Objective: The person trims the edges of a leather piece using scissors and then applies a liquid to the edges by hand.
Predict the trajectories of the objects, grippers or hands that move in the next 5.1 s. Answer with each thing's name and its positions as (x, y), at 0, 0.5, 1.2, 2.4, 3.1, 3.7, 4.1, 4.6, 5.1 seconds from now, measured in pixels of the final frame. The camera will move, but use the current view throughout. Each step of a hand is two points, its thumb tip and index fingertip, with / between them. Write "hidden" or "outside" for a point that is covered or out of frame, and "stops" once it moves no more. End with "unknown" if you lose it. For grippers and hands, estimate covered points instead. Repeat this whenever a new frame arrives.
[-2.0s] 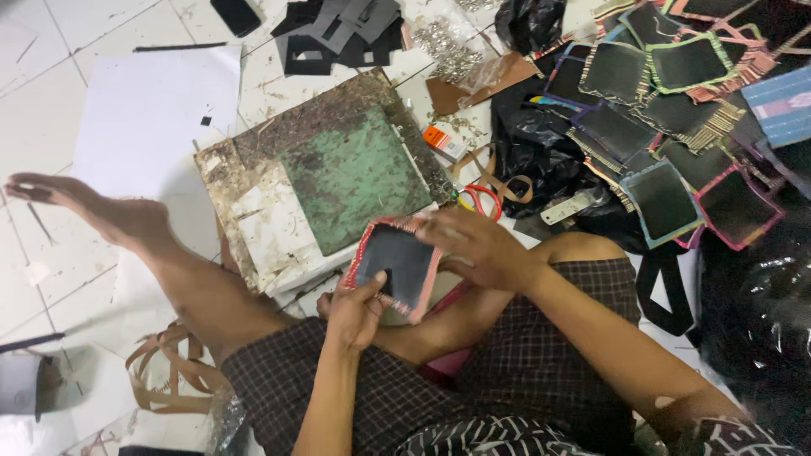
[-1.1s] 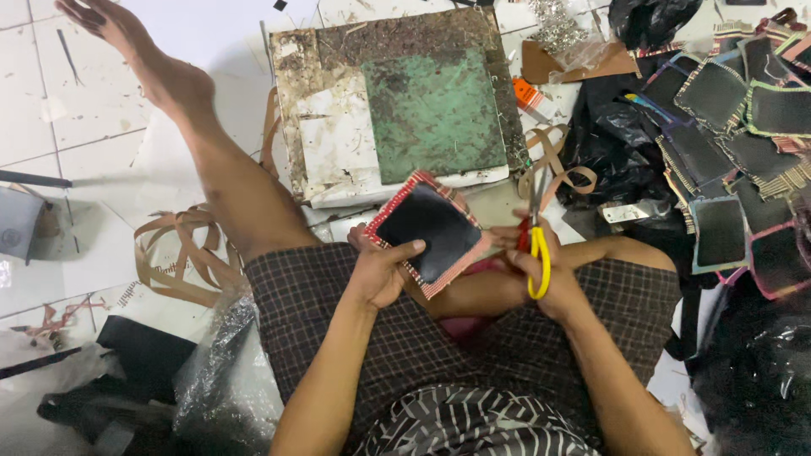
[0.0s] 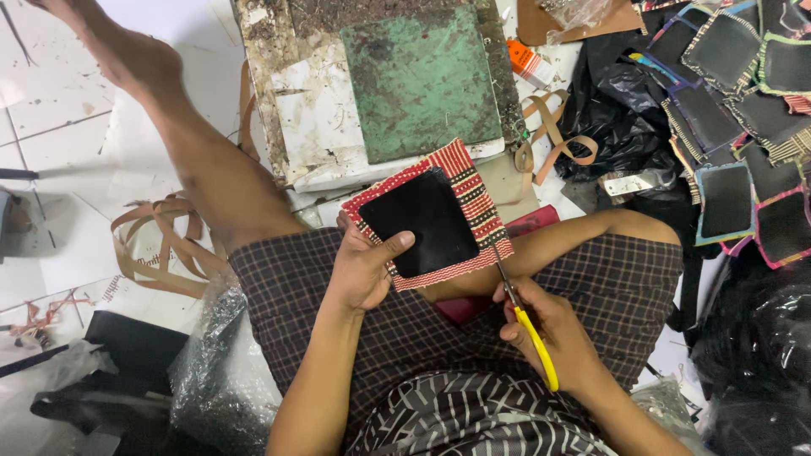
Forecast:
black leather piece with red patterned fabric border: (424, 219) (425, 219) (434, 228) (449, 257) (458, 271) (444, 291) (448, 298) (446, 293) (464, 263)
scissors with yellow and red handles: (520, 310) (520, 315) (523, 315) (525, 306) (530, 292) (545, 312) (549, 313) (553, 315) (557, 254)
left hand: (413, 236)/(402, 201) (415, 237)/(402, 198) (421, 245)/(380, 205) (440, 270)/(440, 232) (449, 281)/(448, 242) (433, 289)/(442, 260) (437, 297)/(449, 266) (433, 292)/(445, 259) (347, 216)/(409, 221)
right hand: (502, 327)/(495, 305) (502, 334)/(502, 314) (504, 331)/(504, 311) (509, 323)/(496, 290) (514, 308)/(510, 291) (535, 342)/(521, 313) (533, 341)/(531, 317) (527, 321)/(540, 327) (510, 266)/(535, 239)

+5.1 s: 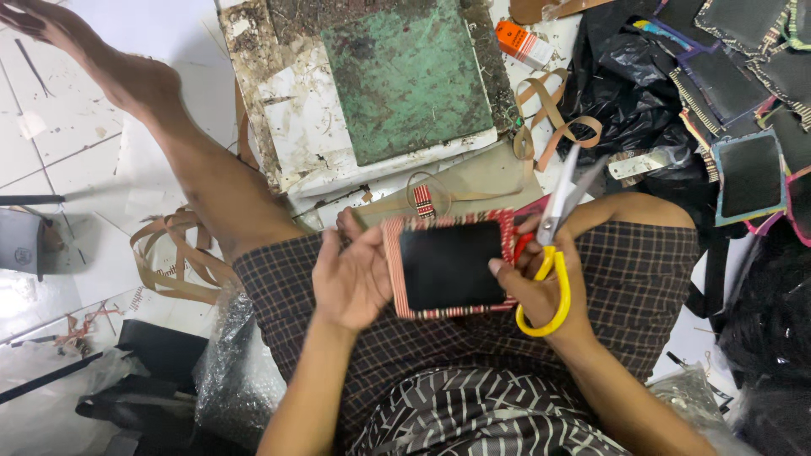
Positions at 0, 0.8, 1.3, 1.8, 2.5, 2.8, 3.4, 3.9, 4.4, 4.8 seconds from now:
black leather piece with red patterned fabric border: (450, 265) (411, 230) (413, 230) (414, 230) (424, 243) (428, 245) (439, 251) (427, 267) (439, 284) (432, 277)
scissors with yellow and red handles: (547, 251) (514, 310) (515, 311) (515, 312) (515, 303) (513, 298) (517, 286) (537, 300) (544, 316) (554, 304)
left hand: (327, 226)/(389, 228) (416, 264)/(410, 236) (421, 265)/(413, 236) (422, 266)/(415, 235) (431, 276)/(421, 237) (433, 279)/(426, 239) (448, 282)/(438, 251) (422, 301)/(421, 262) (423, 312)/(433, 282) (413, 309)/(426, 266)
right hand: (501, 265)/(527, 236) (494, 331)/(494, 304) (491, 336)/(494, 296) (495, 327)/(498, 308) (495, 325)/(497, 299) (496, 327)/(498, 302) (491, 313)/(491, 272) (534, 331)/(524, 312) (524, 343)/(529, 316) (525, 333)/(536, 304)

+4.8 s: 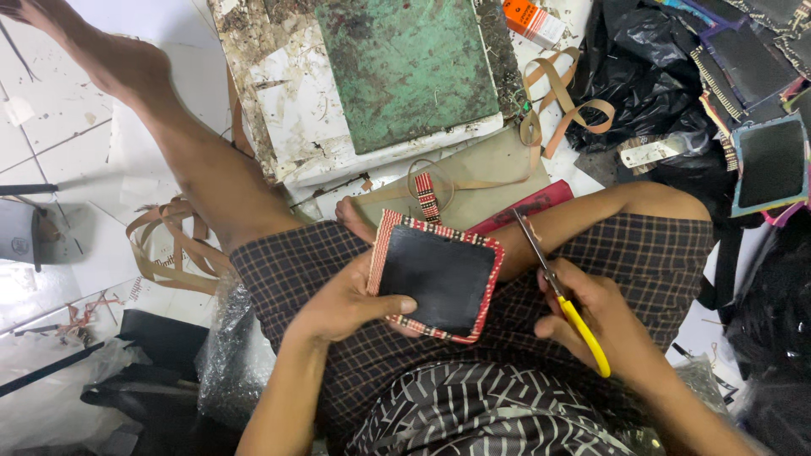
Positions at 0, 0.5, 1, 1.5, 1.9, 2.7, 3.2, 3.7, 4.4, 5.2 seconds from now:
black leather piece with red patterned fabric border: (435, 279) (345, 336) (345, 336) (346, 331) (375, 338) (407, 316) (405, 312) (436, 282) (407, 247) (410, 243)
scissors with yellow and red handles: (561, 299) (525, 274) (557, 271) (508, 270) (486, 276) (519, 309) (524, 305) (542, 252) (516, 312) (518, 308)
left hand: (414, 305)/(428, 258) (416, 304)/(403, 259) (450, 248)/(466, 206) (353, 326)/(284, 279) (387, 308)/(374, 281) (409, 288)/(411, 255) (412, 288)/(414, 253) (339, 243)/(388, 224) (417, 268)/(399, 227) (420, 270)/(403, 229)
right hand: (531, 329)/(542, 297) (490, 298)/(528, 253) (525, 287)/(557, 255) (487, 284)/(492, 257) (447, 305)/(454, 254) (497, 321)/(505, 309) (499, 312)/(516, 312) (488, 272)/(515, 239) (496, 327)/(499, 308) (498, 314)/(504, 306)

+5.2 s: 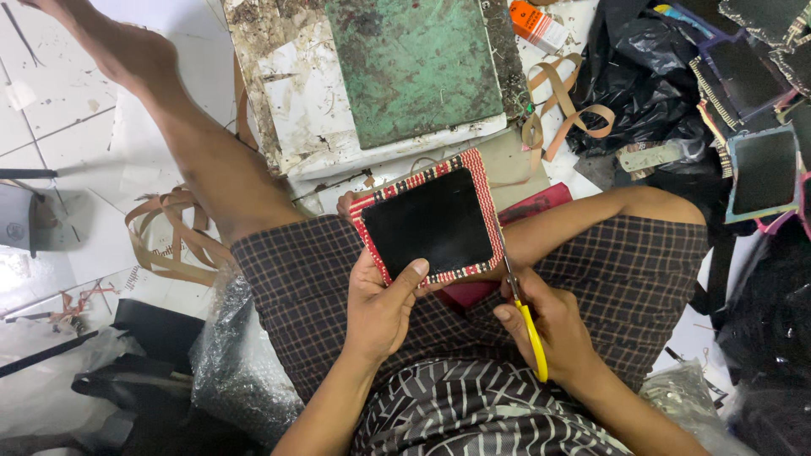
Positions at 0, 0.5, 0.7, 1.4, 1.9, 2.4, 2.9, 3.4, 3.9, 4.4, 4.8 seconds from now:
black leather piece with red patterned fabric border: (427, 222) (435, 229) (438, 234) (450, 248) (429, 271) (437, 283) (434, 282) (415, 241) (437, 169) (413, 130) (417, 120)
scissors with yellow and red handles: (520, 303) (522, 295) (522, 291) (527, 276) (551, 304) (548, 312) (548, 317) (507, 208) (498, 141) stops
left hand: (424, 263)/(408, 223) (432, 269)/(421, 233) (433, 271)/(426, 247) (454, 280)/(447, 253) (409, 294)/(411, 260) (412, 301)/(425, 266) (408, 299)/(423, 256) (400, 269)/(395, 224) (425, 181)/(405, 136) (412, 153)/(391, 139) (397, 105)/(393, 54)
right hand: (499, 308)/(505, 303) (503, 303)/(506, 292) (501, 313)/(501, 286) (496, 298)/(503, 262) (547, 334)/(528, 310) (533, 344)/(534, 318) (530, 345)/(533, 321) (516, 223)/(506, 188) (460, 168)/(457, 133) (446, 141)/(451, 109) (431, 90)/(423, 75)

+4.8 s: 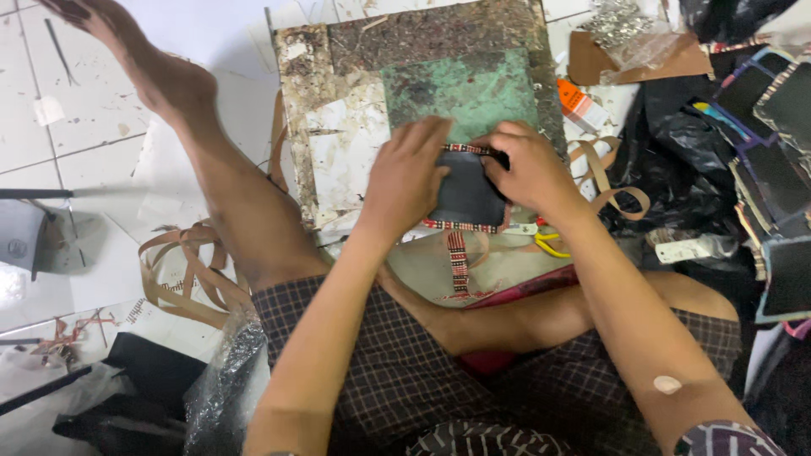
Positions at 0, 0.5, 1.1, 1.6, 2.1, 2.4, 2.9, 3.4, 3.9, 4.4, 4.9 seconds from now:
left hand: (445, 173)/(450, 126) (451, 171)/(450, 158) (455, 173)/(446, 151) (457, 167)/(439, 159) (455, 168)/(462, 155) (462, 168)/(449, 156) (454, 175)/(451, 133) (456, 173)/(457, 149) (463, 174)/(463, 150) (457, 169)/(454, 152) (439, 182)/(414, 136)
right hand: (481, 161)/(474, 145) (487, 162)/(479, 159) (496, 167)/(486, 161) (495, 169)/(478, 157) (497, 168)/(498, 163) (511, 165)/(525, 128) (473, 153)/(472, 136) (483, 156)/(482, 149) (496, 161)/(495, 159) (494, 169)/(497, 120) (470, 153)/(465, 137)

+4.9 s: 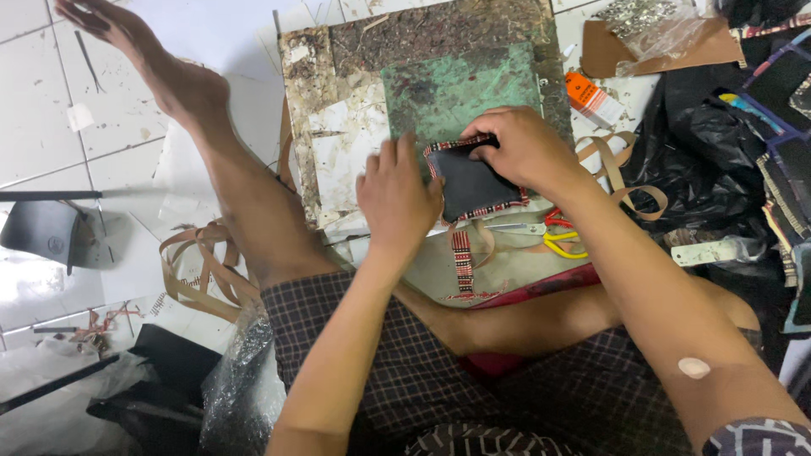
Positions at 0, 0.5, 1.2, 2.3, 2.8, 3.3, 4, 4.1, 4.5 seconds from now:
left hand: (439, 184)/(413, 138) (450, 172)/(446, 160) (455, 170)/(442, 157) (480, 173)/(487, 132) (452, 169)/(466, 141) (461, 165)/(461, 153) (467, 157)/(479, 150) (467, 161)/(478, 156) (472, 175)/(480, 166)
right hand: (470, 154)/(465, 138) (480, 151)/(482, 154) (488, 145)/(482, 150) (503, 185)/(520, 136) (481, 158)/(481, 143) (494, 161)/(497, 159) (501, 167)/(507, 153) (500, 166)/(508, 155) (502, 168)/(515, 166)

